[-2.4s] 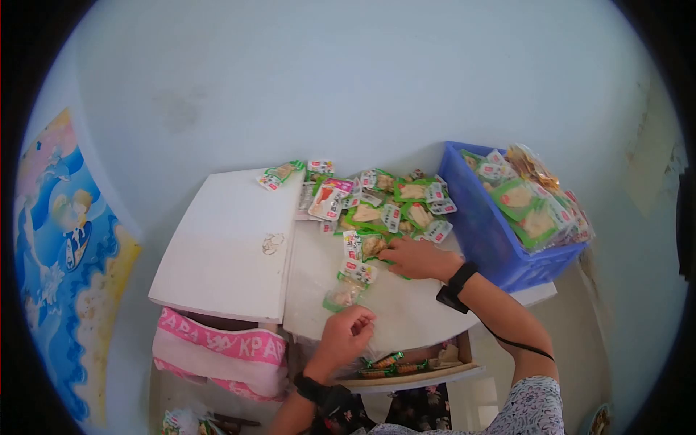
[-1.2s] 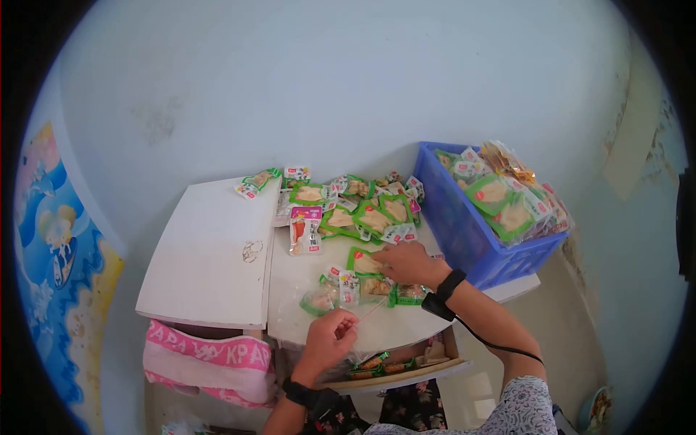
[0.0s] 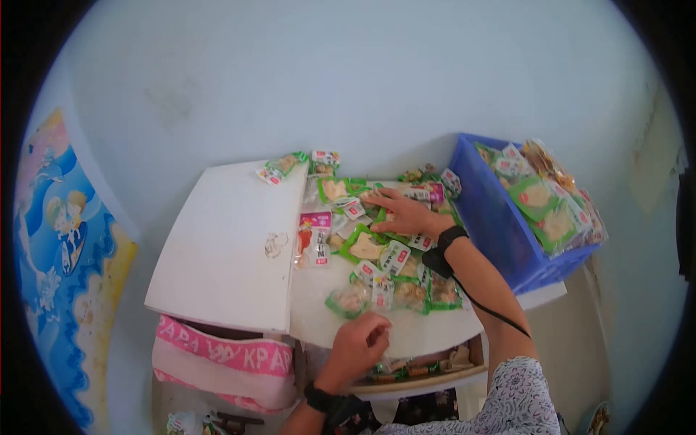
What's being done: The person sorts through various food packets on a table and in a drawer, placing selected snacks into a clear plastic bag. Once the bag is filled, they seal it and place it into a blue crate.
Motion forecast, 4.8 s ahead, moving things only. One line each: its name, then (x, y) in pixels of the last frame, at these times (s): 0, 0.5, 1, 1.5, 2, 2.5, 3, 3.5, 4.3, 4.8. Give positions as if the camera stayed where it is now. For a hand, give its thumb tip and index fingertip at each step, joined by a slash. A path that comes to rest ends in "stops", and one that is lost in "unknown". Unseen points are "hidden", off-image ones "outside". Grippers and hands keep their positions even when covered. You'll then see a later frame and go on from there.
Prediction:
clear plastic zip bag: (386, 343) (368, 355) (382, 347) (381, 351) (398, 350) (412, 363) (394, 361) (369, 348) (350, 337) (361, 337)
small green snack packet: (400, 294) (400, 294) (422, 301) (446, 309) (471, 342) (453, 341) (416, 348) (354, 346) (357, 341) (357, 331)
small green snack packet: (353, 294) (353, 294) (353, 294) (353, 294) (353, 294) (353, 294) (353, 294) (353, 294) (347, 301) (474, 311)
large green snack pouch: (394, 225) (421, 256) stops
left hand: (387, 335)/(386, 328) (383, 336)/(383, 330) (381, 334)/(382, 329) (390, 330)/(388, 326) (418, 340)/(412, 340) (436, 342)/(431, 344) (432, 344)/(429, 343) (415, 339)/(413, 334) (365, 343)/(365, 341) (401, 330)/(400, 329)
right hand: (374, 232)/(367, 201) (431, 276)/(424, 261) (403, 313)/(406, 291) (469, 316)/(471, 311) (504, 346)/(502, 345) (480, 354)/(481, 351) (438, 361)/(446, 353) (408, 353)/(409, 341) (369, 293)/(379, 278) (497, 313)/(495, 316)

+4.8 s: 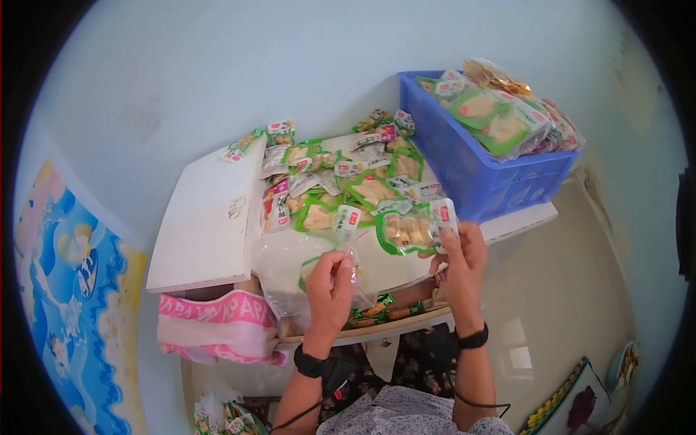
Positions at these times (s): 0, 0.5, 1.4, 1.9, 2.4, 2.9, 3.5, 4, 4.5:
clear plastic zip bag: (310, 272) (385, 278) (356, 264) (351, 263) (306, 244) (254, 246) (346, 255) (345, 259) (351, 263)
small green snack packet: (315, 272) (335, 274) (371, 278) (364, 280) (285, 279) (232, 290) (309, 285) hidden hidden
small green snack packet: (415, 229) (417, 265) (362, 244) (355, 244) (276, 253) (213, 273) (297, 256) hidden hidden
left hand: (349, 261)/(350, 261) (395, 263)/(391, 258) (364, 274)/(352, 247) (360, 276)/(343, 248) (308, 315)/(287, 290) (297, 331)/(278, 312) (301, 331)/(290, 316) (349, 269)/(337, 240) (342, 265)/(335, 239)
right hand: (446, 229)/(446, 233) (429, 268)/(432, 267) (401, 250)/(412, 228) (379, 251)/(395, 236) (316, 216)/(324, 215) (242, 190)/(247, 192) (396, 224)/(397, 224) (400, 245)/(405, 230) (420, 231)/(428, 221)

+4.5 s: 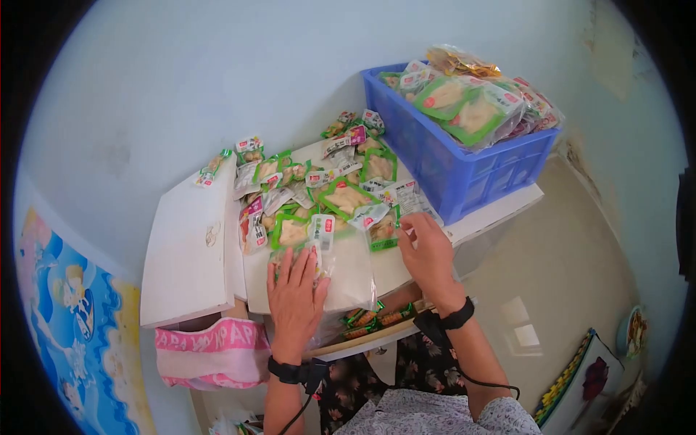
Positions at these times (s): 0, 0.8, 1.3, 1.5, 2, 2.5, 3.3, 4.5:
clear plastic zip bag: (332, 277) (340, 278) (318, 280) (323, 280) (326, 279) (331, 277) (331, 278) (317, 289)
small green snack packet: (384, 227) (395, 266) (397, 270) (406, 275) (429, 265) (443, 265) (434, 276) (363, 266)
left hand: (323, 281)/(312, 255) (320, 289)/(307, 262) (389, 296)/(364, 271) (385, 295)/(367, 280) (387, 287)/(370, 283) (396, 288)/(379, 286) (377, 293)/(372, 293) (375, 299)/(371, 296)
right hand: (398, 235)/(405, 224) (405, 279)/(418, 258) (411, 273)/(421, 253) (426, 276)/(432, 268) (451, 268)/(453, 268) (467, 271)/(469, 270) (463, 281)/(474, 254) (388, 279)/(386, 267)

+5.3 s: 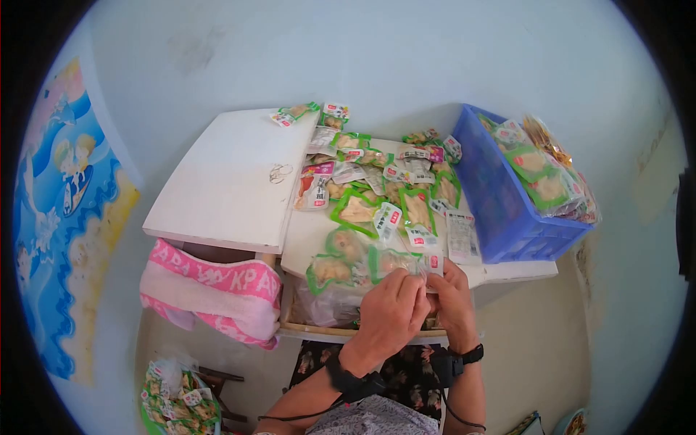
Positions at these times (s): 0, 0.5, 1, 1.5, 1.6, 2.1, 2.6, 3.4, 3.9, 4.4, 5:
clear plastic zip bag: (361, 261) (356, 263) (361, 269) (369, 274) (369, 274) (368, 268) (368, 267) (361, 256) stops
small green snack packet: (334, 272) (326, 273) (331, 281) (338, 287) (337, 286) (337, 281) (344, 283) (351, 277) (354, 276) stops
small green snack packet: (348, 244) (330, 244) (333, 248) (329, 250) (327, 249) (328, 248) (329, 246) hidden hidden hidden hidden
small green snack packet: (402, 264) (408, 261) (421, 265) (381, 262) (380, 264) (370, 255) (370, 255) (354, 240) (354, 235) (358, 237) (363, 237)
left hand: (421, 291)/(421, 284) (432, 301)/(433, 294) (430, 301)/(429, 294) (437, 304)/(437, 297) (432, 302)/(434, 294) (347, 278)/(311, 226) (330, 271)/(304, 219) (353, 251)/(316, 206) (351, 245)/(314, 206) (353, 245)/(320, 208) (357, 245)/(328, 215)
right hand: (424, 273)/(421, 263) (427, 262)/(424, 252) (440, 261)/(439, 254) (407, 273)/(410, 255) (406, 282)/(404, 260) (386, 254)/(391, 246) (393, 264)/(403, 259) (388, 255)/(394, 238) (396, 281)/(391, 265) (400, 287)/(401, 281) (396, 284)/(389, 274)

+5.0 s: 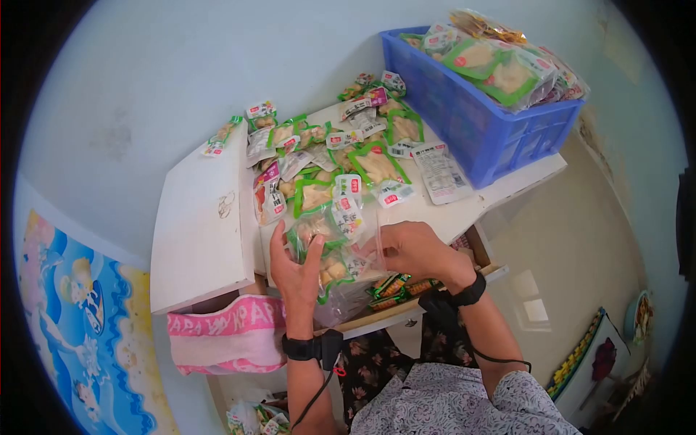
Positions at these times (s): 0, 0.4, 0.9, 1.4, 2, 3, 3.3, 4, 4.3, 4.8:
clear plastic zip bag: (337, 241) (335, 241) (346, 234) (355, 232) (363, 234) (361, 239) (365, 251) (367, 253) (354, 247) (360, 244)
small green snack packet: (340, 268) (339, 268) (353, 264) (355, 260) (348, 267) (348, 267) (348, 267) (327, 279) stops
small green snack packet: (326, 225) (325, 225) (334, 222) (333, 224) (349, 225) (349, 225) (349, 225) (333, 240) (341, 227) (345, 227)
small green snack packet: hidden hidden hidden hidden hidden (297, 112) (332, 175) (462, 207) (447, 219) (463, 214)
left hand: (321, 238)/(282, 221) (319, 238)/(284, 223) (329, 237)/(292, 223) (330, 239)/(297, 227) (322, 200)/(296, 170) (295, 104)/(287, 92) (313, 171)/(303, 148) (417, 233)/(389, 218) (413, 240)/(395, 234) (431, 241)/(405, 234)
right hand: (381, 258)/(370, 250) (376, 260)/(372, 254) (385, 241)/(389, 244) (403, 191)/(404, 187) (401, 200)/(403, 196) (403, 196)/(405, 193) (424, 194)/(421, 191) (478, 215)/(469, 208) (462, 220)/(452, 212) (476, 217)/(467, 210)

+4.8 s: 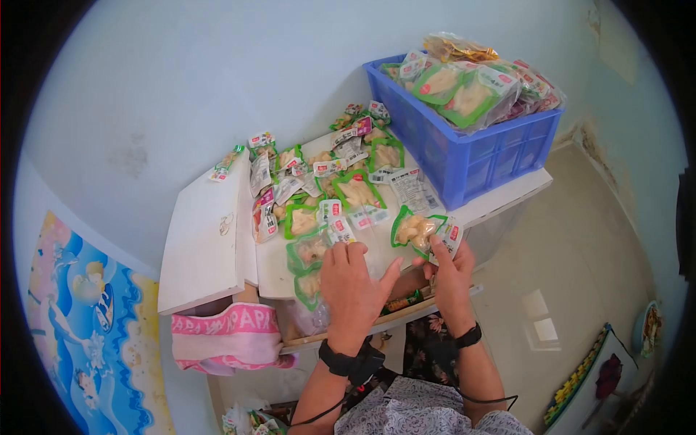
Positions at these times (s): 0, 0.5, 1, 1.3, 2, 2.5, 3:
clear plastic zip bag: (332, 261) (330, 264) (326, 263) (329, 263) (327, 269) (333, 274) (338, 278)
small green snack packet: (425, 234) (421, 236) (402, 245) (404, 247) (366, 279) (327, 281) (323, 290)
left hand: (392, 259)/(366, 252) (376, 267)/(362, 274) (371, 264)/(360, 274) (358, 266)/(352, 270) (357, 280)/(349, 270) (303, 290)/(275, 273) (319, 288)/(289, 267)
right hand: (437, 236)/(431, 231) (434, 239)/(426, 234) (409, 246)/(405, 241) (414, 247)/(409, 243) (372, 271)/(367, 272) (350, 289)/(353, 274) (380, 262)/(396, 238)

